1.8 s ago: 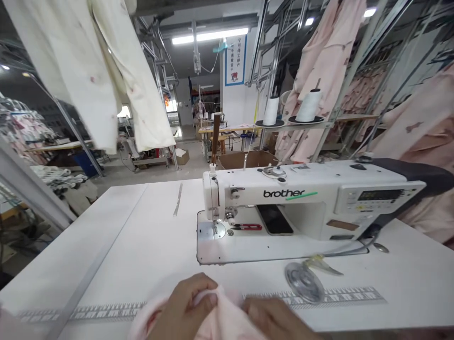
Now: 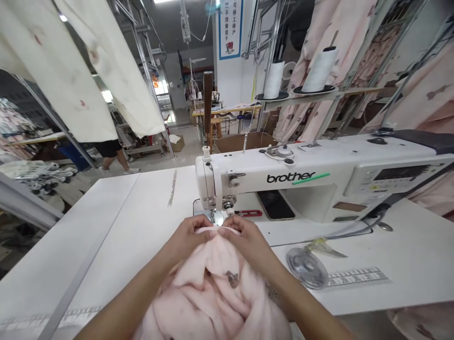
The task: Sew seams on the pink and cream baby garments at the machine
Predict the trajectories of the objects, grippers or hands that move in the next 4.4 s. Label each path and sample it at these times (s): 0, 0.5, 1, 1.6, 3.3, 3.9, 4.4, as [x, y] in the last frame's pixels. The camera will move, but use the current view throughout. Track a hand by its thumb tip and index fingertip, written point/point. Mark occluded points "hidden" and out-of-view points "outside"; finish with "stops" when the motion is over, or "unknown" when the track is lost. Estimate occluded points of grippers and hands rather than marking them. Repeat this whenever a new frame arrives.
pink printed baby garment: [211, 293] [214, 282] [216, 280] [216, 270] [214, 279] [215, 275] [214, 270]
left hand: [217, 233]/[212, 235] [207, 219]/[211, 220] [208, 217]/[211, 218] [207, 216]/[211, 216] [205, 213]/[208, 212] stops

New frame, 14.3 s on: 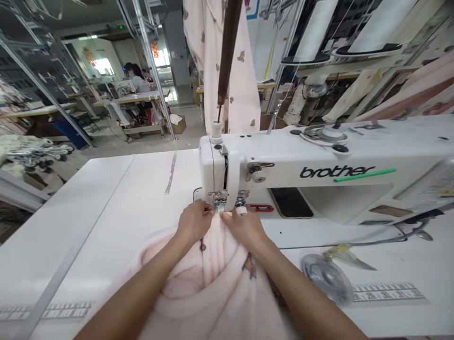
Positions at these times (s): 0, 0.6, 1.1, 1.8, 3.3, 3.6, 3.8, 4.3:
pink printed baby garment: [209, 288] [213, 262] [213, 276] [206, 286] [206, 276] [209, 269] [210, 261] [211, 267]
left hand: [208, 212]/[212, 213] [208, 210]/[210, 210] [207, 209]/[212, 208] [206, 207]/[209, 208] [206, 205]/[207, 206] [206, 205]/[207, 204] stops

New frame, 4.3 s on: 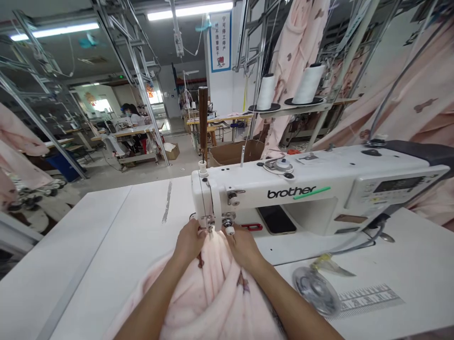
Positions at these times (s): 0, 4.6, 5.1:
right hand: [226, 226]/[222, 231] outside outside

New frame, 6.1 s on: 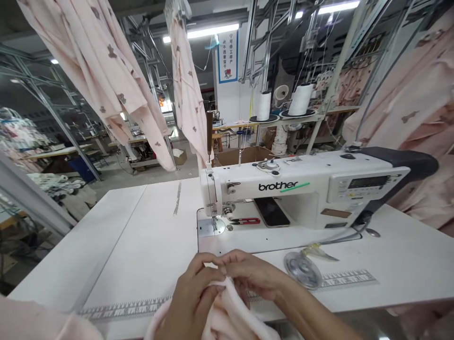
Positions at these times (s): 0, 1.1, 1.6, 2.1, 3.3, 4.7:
pink printed baby garment: [223, 316] [221, 275] [216, 286] [220, 284] [221, 283] [219, 288]
left hand: [215, 281]/[225, 284] [226, 232]/[220, 234] [210, 228]/[213, 230] [211, 225]/[214, 228] [209, 224]/[213, 223] [208, 221]/[211, 221]
right hand: [220, 275]/[221, 277] [229, 231]/[230, 240] [223, 227]/[223, 231] [225, 225]/[224, 227] [225, 224]/[225, 228] [222, 220]/[224, 226]

